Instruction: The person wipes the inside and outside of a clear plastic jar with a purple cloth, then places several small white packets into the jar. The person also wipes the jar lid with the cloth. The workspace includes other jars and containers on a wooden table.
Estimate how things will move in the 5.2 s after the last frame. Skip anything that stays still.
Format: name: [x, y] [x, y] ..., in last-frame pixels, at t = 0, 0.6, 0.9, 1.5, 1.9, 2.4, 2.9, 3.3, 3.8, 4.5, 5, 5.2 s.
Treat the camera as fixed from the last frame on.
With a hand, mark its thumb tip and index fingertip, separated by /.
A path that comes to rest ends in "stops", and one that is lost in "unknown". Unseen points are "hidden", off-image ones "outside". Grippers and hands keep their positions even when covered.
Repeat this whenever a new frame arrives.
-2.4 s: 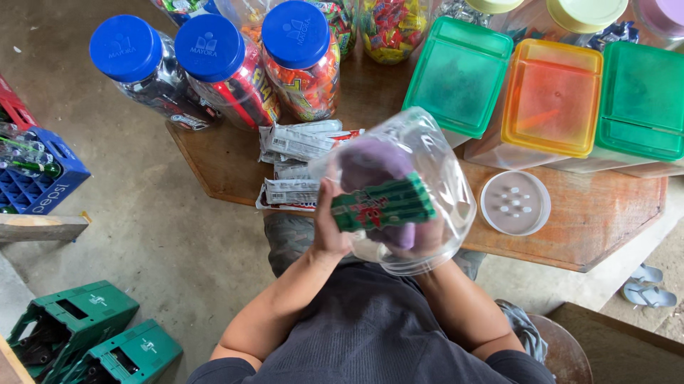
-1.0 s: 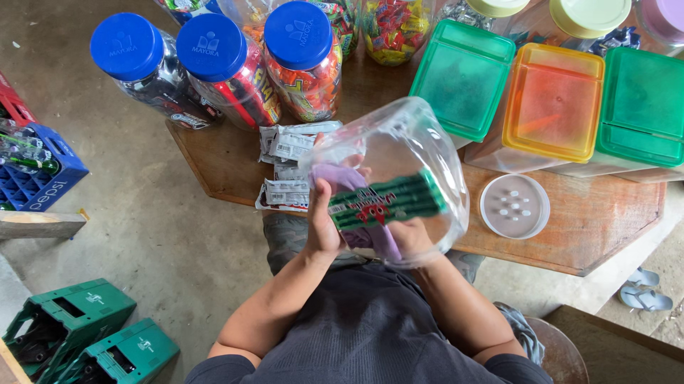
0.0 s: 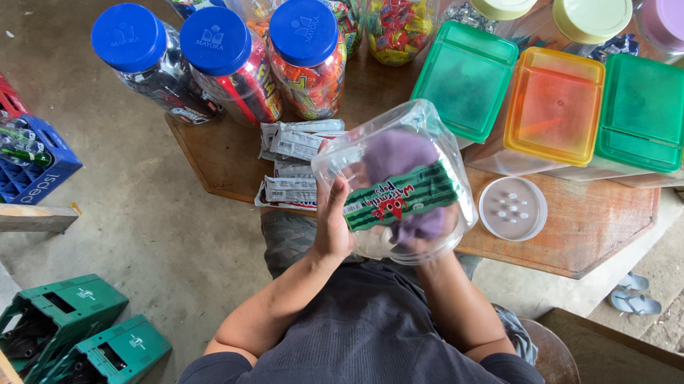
clear plastic jar with green label: [394, 182] [372, 175] [376, 177] [359, 154] [366, 151] [368, 146] [370, 196] [385, 207] [373, 197] [376, 199] [375, 214] [369, 203]
purple cloth: [404, 181] [356, 197] [356, 204] [360, 214] [382, 220] [427, 197] [416, 211] [435, 215] [422, 214] [414, 223] [432, 216] [417, 220]
left hand: [338, 180]/[329, 140] [308, 170]/[318, 145] [312, 167]/[315, 136] [279, 151]/[312, 131] [294, 177]/[300, 142] [302, 218]/[279, 150] [287, 240]/[302, 125] [351, 294]/[337, 178] [335, 240]/[300, 137] [344, 232]/[316, 134] [357, 274]/[323, 176] [341, 230]/[299, 148]
right hand: [441, 184]/[415, 171] [373, 225]/[372, 214] [368, 227]/[364, 216] [377, 258]/[371, 220] [360, 234]/[376, 210] [464, 183]/[443, 168] [431, 249]/[432, 215] [487, 203]/[458, 191] [449, 220]/[429, 200] [444, 224]/[406, 195] [477, 194]/[454, 166] [459, 244]/[487, 195]

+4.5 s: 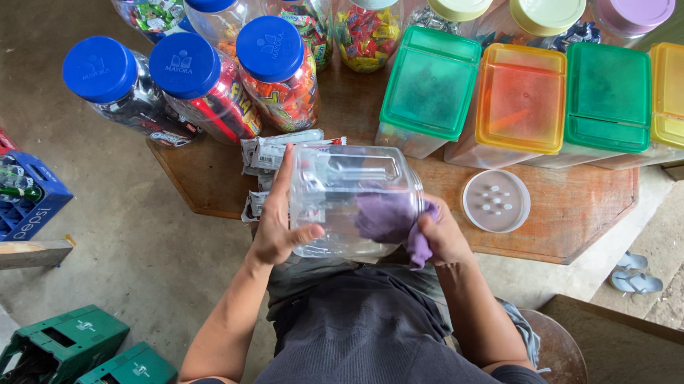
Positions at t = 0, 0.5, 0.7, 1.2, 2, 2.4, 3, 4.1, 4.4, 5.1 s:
clear plastic jar with green label: [356, 202] [354, 216] [347, 206] [362, 238] [352, 209] [352, 214] [356, 210] [348, 236] [333, 205] [331, 209]
purple cloth: [398, 222] [414, 214] [397, 218] [439, 230] [407, 218] [414, 228] [404, 221] [419, 219] [386, 216] [388, 231]
left hand: [324, 236]/[290, 143] [340, 276]/[295, 183] [319, 235]/[275, 158] [340, 307]/[322, 251] [330, 264]/[297, 190] [250, 224]/[287, 172] [331, 264]/[288, 205] [349, 311]/[316, 258] [305, 243]/[257, 165] [291, 251]/[258, 164]
right hand: [425, 220]/[389, 195] [453, 188]/[432, 162] [438, 238]/[463, 188] [440, 173]/[415, 156] [429, 182]/[434, 150] [444, 224]/[450, 180] [437, 192]/[425, 164] [435, 178]/[423, 153] [419, 225]/[429, 186] [428, 248]/[445, 187]

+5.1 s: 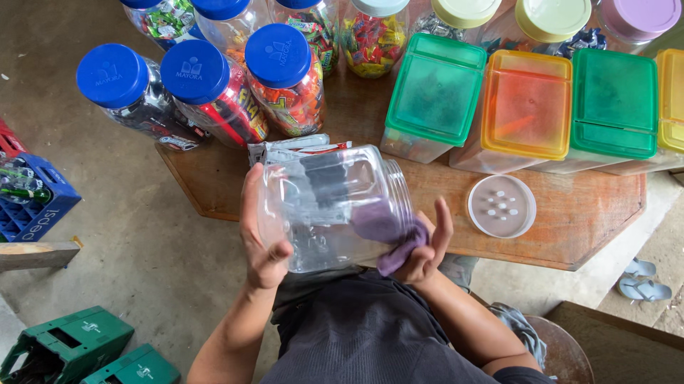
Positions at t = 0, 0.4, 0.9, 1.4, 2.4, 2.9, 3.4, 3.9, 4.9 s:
clear plastic jar with green label: [333, 209] [345, 219] [328, 206] [350, 228] [363, 218] [348, 227] [362, 216] [359, 223] [335, 216]
purple cloth: [390, 231] [405, 228] [392, 224] [420, 230] [413, 223] [408, 251] [412, 233] [399, 231] [392, 164]
left hand: [295, 250]/[262, 165] [332, 287]/[291, 196] [270, 213]/[261, 154] [343, 301]/[310, 222] [344, 285]/[314, 217] [274, 206]/[313, 184] [351, 277]/[300, 217] [350, 292]/[293, 206] [361, 271]/[299, 195]
right hand: [429, 248]/[446, 188] [435, 192]/[422, 158] [413, 263]/[457, 206] [430, 181]/[411, 157] [440, 180]/[423, 158] [431, 278]/[450, 208] [448, 200]/[448, 166] [442, 203]/[437, 165] [371, 221]/[373, 183]

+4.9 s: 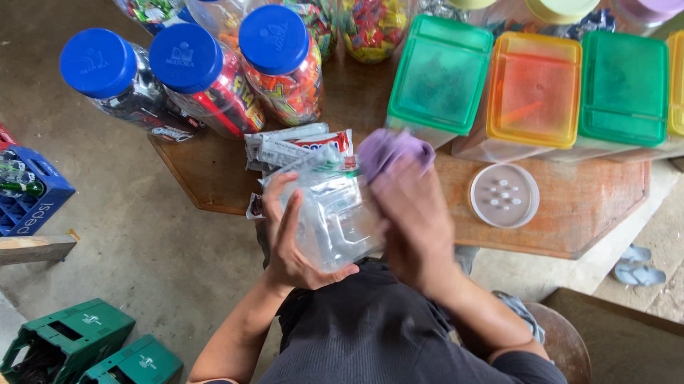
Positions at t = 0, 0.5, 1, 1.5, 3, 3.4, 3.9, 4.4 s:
clear plastic jar with green label: [333, 211] [255, 165] [172, 184] [202, 189] [256, 219] [226, 189] [195, 186] [193, 181]
purple cloth: [393, 155] [442, 164] [373, 156] [396, 170] stops
white Bingo snack packet: hidden hidden [294, 174] [298, 170] [261, 193] [260, 179] [214, 187] [210, 186]
left hand: [362, 267]/[295, 190] [170, 251]/[164, 159] [100, 237]/[158, 168] [110, 226]/[175, 169] [138, 229]/[207, 189] [164, 248]/[169, 189] [115, 200]/[130, 181] [108, 193]/[124, 178]
right hand: [371, 216]/[374, 176] [449, 192]/[452, 172] [385, 185]/[378, 156] [310, 159]/[318, 140] [296, 162]/[295, 159] [289, 155]/[293, 162] [241, 192]/[244, 183] [254, 197]/[245, 170]

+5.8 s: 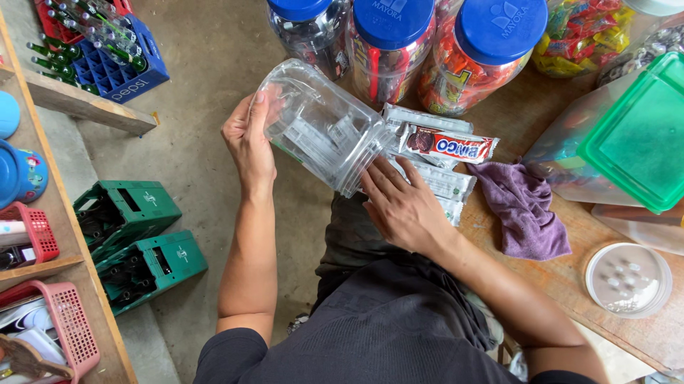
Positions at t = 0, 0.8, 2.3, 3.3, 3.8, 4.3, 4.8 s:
clear plastic jar with green label: [321, 126] [337, 133] [353, 156] stops
white Bingo snack packet: [315, 147] [325, 144] [351, 166] stops
white Bingo snack packet: [344, 139] [341, 129] [363, 148] stops
white Bingo snack packet: [447, 209] hidden [454, 219] [382, 168] [373, 148] [369, 144] [375, 140]
left hand: [259, 96]/[271, 89] [278, 98]/[291, 90] [290, 124]/[304, 114] stops
right hand: [366, 206]/[362, 166] [361, 231]/[341, 167] [465, 233]/[475, 216] [397, 215]/[415, 193] [385, 214]/[384, 181] [381, 209]/[375, 172] [400, 204]/[402, 184]

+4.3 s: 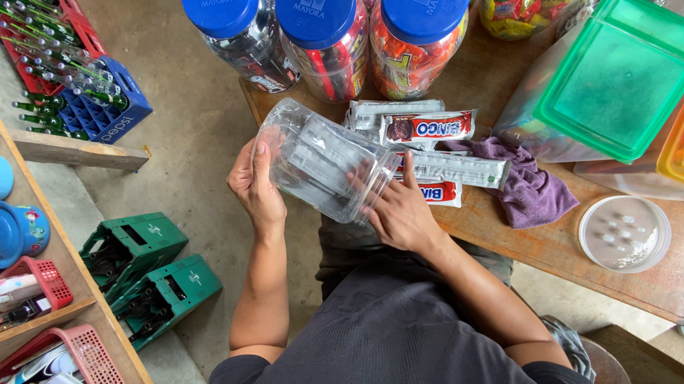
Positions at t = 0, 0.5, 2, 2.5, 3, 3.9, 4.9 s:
white Bingo snack packet: [455, 170] [455, 170] [388, 194] [335, 178] [332, 174] [326, 167] [324, 168]
white Bingo snack packet: [434, 193] [434, 193] [434, 193] [434, 193] [434, 193] [420, 193] [412, 206]
right hand: [364, 208]/[351, 172] [382, 199]/[377, 179] [397, 212]/[404, 201] [383, 226]/[362, 203] [397, 212]/[371, 190] [419, 211]/[424, 182] [449, 204]/[438, 200]

